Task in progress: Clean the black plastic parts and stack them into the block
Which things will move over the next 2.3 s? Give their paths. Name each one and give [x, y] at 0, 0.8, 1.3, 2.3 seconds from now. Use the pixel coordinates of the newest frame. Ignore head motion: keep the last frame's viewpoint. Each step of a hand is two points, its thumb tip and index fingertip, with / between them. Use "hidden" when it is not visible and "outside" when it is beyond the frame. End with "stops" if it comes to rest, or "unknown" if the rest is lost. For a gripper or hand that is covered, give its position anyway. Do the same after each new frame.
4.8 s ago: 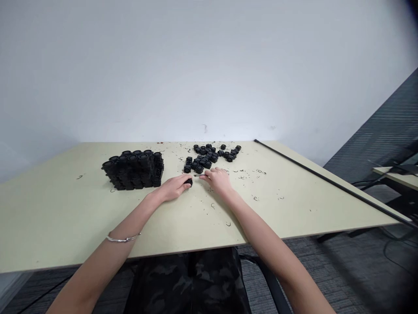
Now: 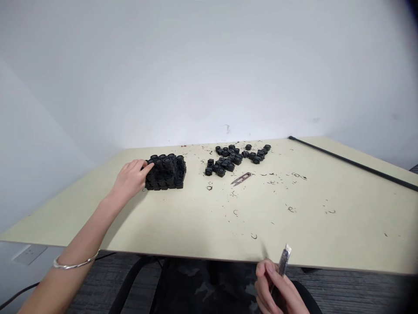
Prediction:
metal utility knife: [283, 264] [279, 260] [247, 164] [218, 186]
black plastic part: [208, 172] [209, 172] [217, 181] [208, 184]
left hand: [143, 172]/[154, 166] [209, 177]/[213, 172] [217, 186]/[222, 175] [211, 190]/[215, 182]
right hand: [266, 262]/[256, 275] [266, 255]/[252, 259] [248, 169]/[236, 166] [222, 187]/[219, 187]

